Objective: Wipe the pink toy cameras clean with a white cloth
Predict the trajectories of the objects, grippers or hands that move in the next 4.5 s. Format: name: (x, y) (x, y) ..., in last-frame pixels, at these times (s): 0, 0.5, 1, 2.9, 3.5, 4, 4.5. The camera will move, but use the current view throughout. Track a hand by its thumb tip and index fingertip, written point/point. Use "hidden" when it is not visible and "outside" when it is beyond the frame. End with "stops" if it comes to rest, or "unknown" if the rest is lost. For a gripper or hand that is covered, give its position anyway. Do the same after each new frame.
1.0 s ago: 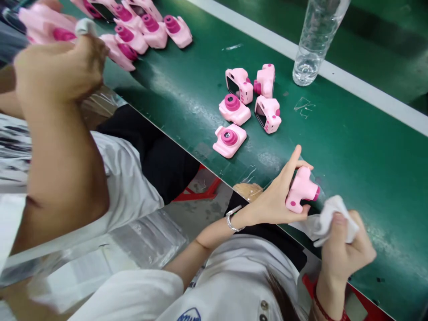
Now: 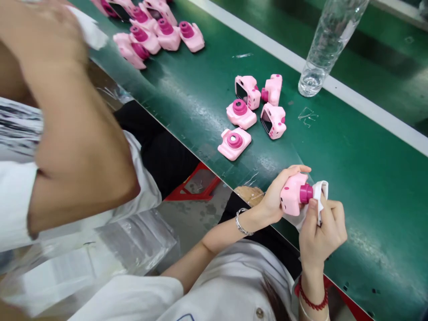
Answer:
white cloth: (320, 198) (335, 217) (331, 205) (327, 227) (372, 160) (399, 100) (326, 223)
pink toy camera: (296, 193) (311, 197) (303, 200) (292, 196) (361, 121) (395, 76) outside
pink toy camera: (234, 144) (234, 144) (234, 144) (234, 144) (234, 144) (232, 143) (302, 219)
left hand: (301, 167)/(308, 173) (318, 184)/(316, 173) (314, 224)/(315, 184) (306, 222)/(310, 171) (257, 166)/(249, 141) (241, 155)/(230, 130) (303, 253)/(320, 198)
right hand: (314, 199)/(311, 186) (326, 211)/(323, 209) (321, 199)/(318, 194) (334, 198)/(322, 197) (393, 124)/(382, 128) (426, 55)/(393, 74) (330, 204)/(321, 195)

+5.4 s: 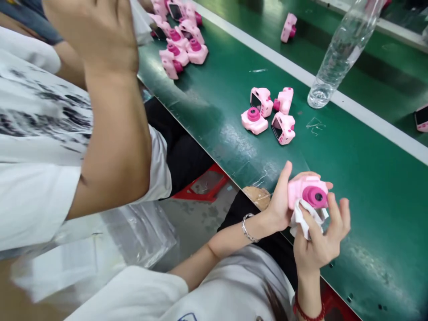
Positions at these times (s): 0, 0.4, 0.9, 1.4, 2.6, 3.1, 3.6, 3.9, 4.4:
white cloth: (306, 218) (326, 220) (339, 219) (334, 220) (313, 200) (339, 230) (330, 234) (304, 202) (304, 204)
pink toy camera: (308, 193) (316, 186) (314, 193) (311, 189) (302, 198) (308, 201) (302, 187) (314, 187) (291, 187)
left hand: (287, 158)/(322, 180) (301, 163)/(326, 183) (298, 170)/(331, 188) (296, 170)/(324, 182) (313, 209)/(322, 168) (316, 216)/(325, 172) (322, 203)/(316, 164) (306, 169)/(317, 168) (292, 168)/(306, 169)
right hand: (300, 213)/(293, 204) (327, 207)/(318, 208) (363, 201)/(344, 207) (355, 201)/(343, 206) (314, 197)/(308, 198) (343, 222)/(326, 229) (350, 224)/(334, 233) (300, 207)/(296, 201) (304, 194)/(302, 187)

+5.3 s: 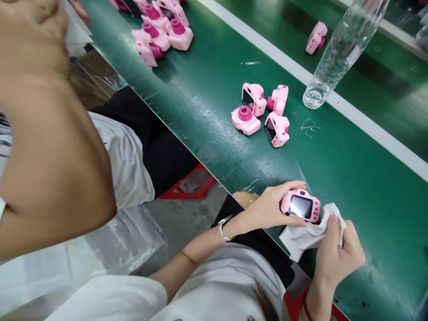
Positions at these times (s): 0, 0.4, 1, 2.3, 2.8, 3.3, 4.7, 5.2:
white cloth: (314, 231) (306, 212) (295, 208) hidden (295, 253) (327, 237) hidden hidden
pink toy camera: (301, 206) (293, 204) (302, 195) (317, 224) (323, 225) (315, 220) hidden hidden
pink toy camera: (277, 129) (277, 129) (277, 129) (277, 129) (277, 129) (277, 129) (280, 128) (293, 177)
left hand: (308, 230)/(306, 185) (303, 225)/(307, 184) (300, 219)/(307, 179) (338, 255)/(324, 200) (322, 231)/(341, 188) (318, 223)/(337, 183) (291, 147)/(277, 103) (291, 193)/(316, 174)
right hand: (327, 215)/(320, 220) (301, 206)/(301, 198) (289, 207)/(288, 189) unknown

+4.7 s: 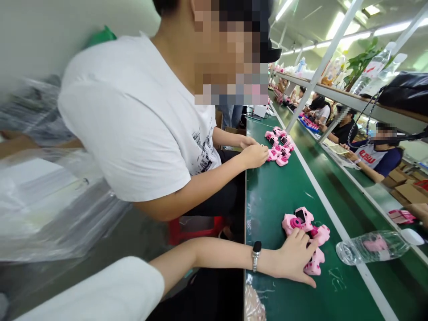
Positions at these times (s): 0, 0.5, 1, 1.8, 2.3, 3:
pink toy camera: (313, 259) outside outside outside outside outside
left hand: (315, 286)/(318, 239) outside (295, 306)/outside (303, 296)/outside outside outside

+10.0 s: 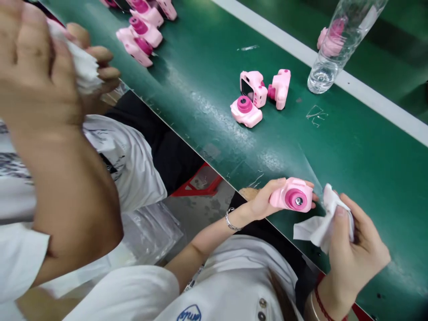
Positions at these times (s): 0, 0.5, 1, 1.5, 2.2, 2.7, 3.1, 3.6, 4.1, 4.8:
white cloth: (326, 221) (308, 231) (289, 242) (329, 227) (344, 245) (341, 229) (339, 219) (307, 244) (308, 217) (320, 227)
pink toy camera: (293, 195) (297, 201) (300, 185) (315, 192) (300, 200) (297, 207) (309, 221) (311, 206) (312, 199) (297, 198)
left hand: (287, 178)/(313, 190) (291, 176)/(317, 184) (282, 164)/(314, 176) (294, 169)/(338, 189) (290, 179)/(319, 192) (284, 186)/(308, 195) (306, 240)/(324, 179) (326, 228)/(335, 170) (317, 174)/(317, 183) (302, 168)/(308, 178)

